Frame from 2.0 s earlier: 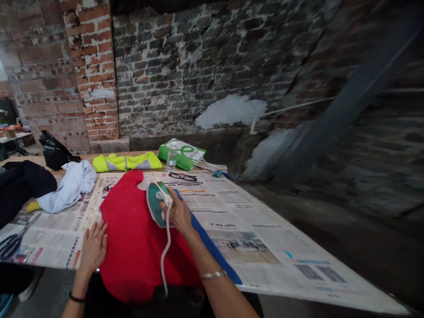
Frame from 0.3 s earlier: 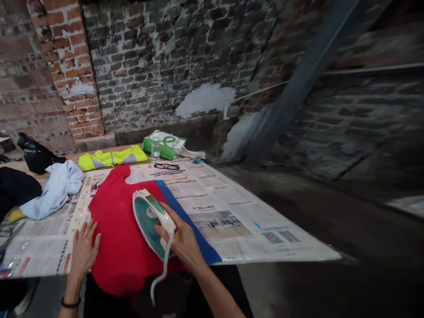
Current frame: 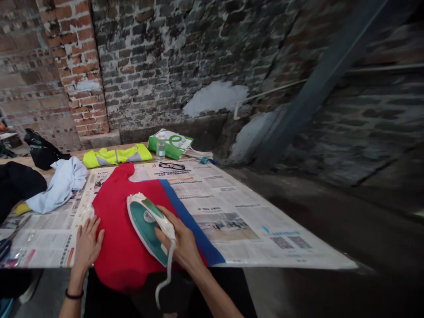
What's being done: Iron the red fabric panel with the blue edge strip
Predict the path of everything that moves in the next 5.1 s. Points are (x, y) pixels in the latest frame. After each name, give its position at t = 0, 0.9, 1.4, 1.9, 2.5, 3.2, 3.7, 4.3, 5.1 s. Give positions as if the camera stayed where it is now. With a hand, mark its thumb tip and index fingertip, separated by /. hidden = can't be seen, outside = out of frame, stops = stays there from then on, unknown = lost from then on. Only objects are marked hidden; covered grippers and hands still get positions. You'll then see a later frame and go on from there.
green and white iron: (150, 227) (155, 211) (227, 197) (212, 204) (152, 190) (150, 238) (122, 201) (183, 235) (164, 240)
red fabric panel with blue edge strip: (132, 228) (133, 216) (138, 210) (153, 223) (142, 221) stops
left hand: (99, 231)/(99, 220) (128, 224)/(130, 211) (180, 222)/(166, 204) (159, 216)/(158, 206) (121, 204)/(114, 196) (113, 233)/(111, 220) (110, 243)/(112, 230) stops
right hand: (158, 228)/(155, 208) (154, 210)/(156, 192) (229, 193)/(237, 182) (214, 197)/(218, 185) (155, 186)/(155, 176) (154, 232)/(153, 214) (122, 197)/(124, 184) (190, 233)/(187, 215) (178, 231)/(167, 221)

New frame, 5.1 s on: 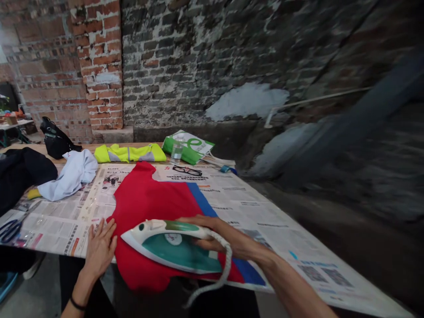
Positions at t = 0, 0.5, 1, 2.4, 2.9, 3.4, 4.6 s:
green and white iron: (174, 245) (175, 239) (168, 239) (176, 236) (168, 190) (171, 221) (180, 235)
red fabric panel with blue edge strip: (158, 217) (158, 217) (144, 212) (141, 221) stops
left hand: (111, 236)/(118, 224) (109, 229)/(106, 218) (93, 226)/(95, 225) (162, 258)/(147, 227) (162, 262)/(153, 231) (163, 266)/(154, 233) (166, 265)/(154, 234)
right hand: (192, 239)/(179, 226) (187, 232)/(177, 224) (179, 231)/(172, 225) (188, 231)/(183, 219) (172, 182)/(177, 178) (176, 215)/(177, 205) (189, 230)/(188, 219)

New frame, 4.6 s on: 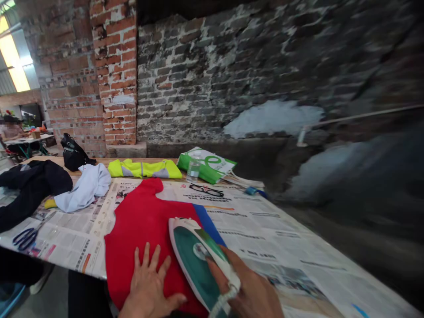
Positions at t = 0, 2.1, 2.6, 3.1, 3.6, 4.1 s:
green and white iron: (201, 262) hidden hidden (164, 253) (140, 234) (212, 251)
red fabric panel with blue edge strip: (156, 243) (163, 232) (162, 232) (161, 240) stops
left hand: (184, 296)/(170, 256) (145, 187)/(142, 184) (142, 180)/(139, 177) (118, 224)/(121, 217) (114, 220)/(119, 215) (114, 222)/(119, 216)

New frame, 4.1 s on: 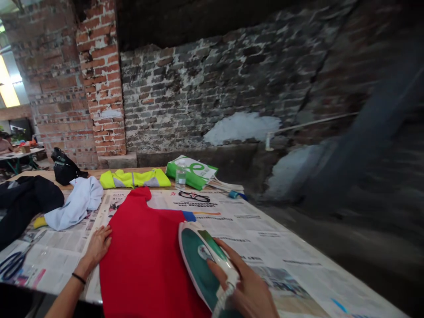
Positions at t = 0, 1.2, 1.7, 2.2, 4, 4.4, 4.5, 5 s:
green and white iron: (207, 263) (202, 265) (162, 215) (161, 210) (181, 268) (164, 232) (165, 236) (140, 245)
left hand: (108, 238)/(114, 232) (151, 261)/(144, 239) (154, 268)/(147, 243) (154, 268)/(147, 244) (156, 268)/(147, 244) (139, 268)/(131, 247) (135, 268)/(127, 247) (132, 271)/(125, 249)
right hand: (213, 261)/(213, 242) (214, 261)/(208, 243) (169, 209)/(163, 201) (173, 206)/(169, 199) (185, 276)/(186, 242) (164, 239)/(167, 215) (167, 246)/(170, 219) (143, 253)/(142, 225)

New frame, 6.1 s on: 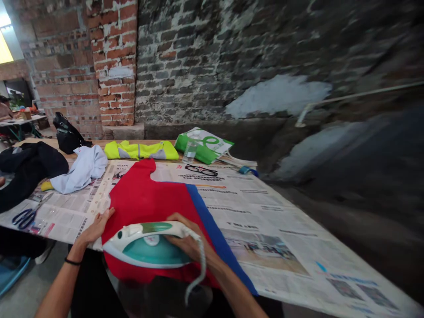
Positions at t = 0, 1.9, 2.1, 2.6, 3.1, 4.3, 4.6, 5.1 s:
green and white iron: (150, 245) (180, 208) (178, 184) (194, 232) (193, 206) (177, 239) (138, 205) (156, 217)
left hand: (109, 212)/(117, 210) (145, 229)/(139, 211) (145, 228)/(139, 211) (147, 230)/(140, 212) (147, 230)/(140, 212) (140, 226)/(136, 210) (118, 220)/(116, 208) unknown
right hand: (164, 234)/(167, 229) (184, 211)/(191, 205) (179, 187)/(184, 184) (200, 237)/(210, 230) (198, 212)/(206, 206) (188, 249)/(191, 237) (145, 211)/(146, 202) (164, 230)/(167, 220)

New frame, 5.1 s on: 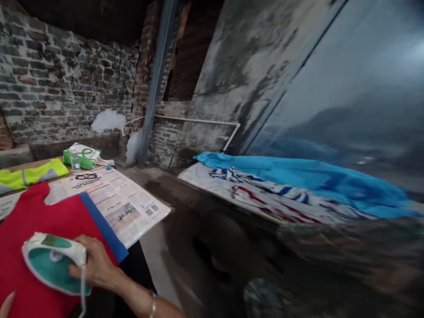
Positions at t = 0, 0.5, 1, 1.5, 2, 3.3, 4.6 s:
green and white iron: (56, 262) (74, 218) (86, 248) (82, 253) (81, 210) (67, 279) outside
right hand: (67, 271)/(68, 256) (79, 220)/(82, 215) (91, 250)/(94, 239) (87, 254)/(90, 243) (86, 215)/(89, 209) (75, 276)/(77, 261) (61, 291)/(56, 284)

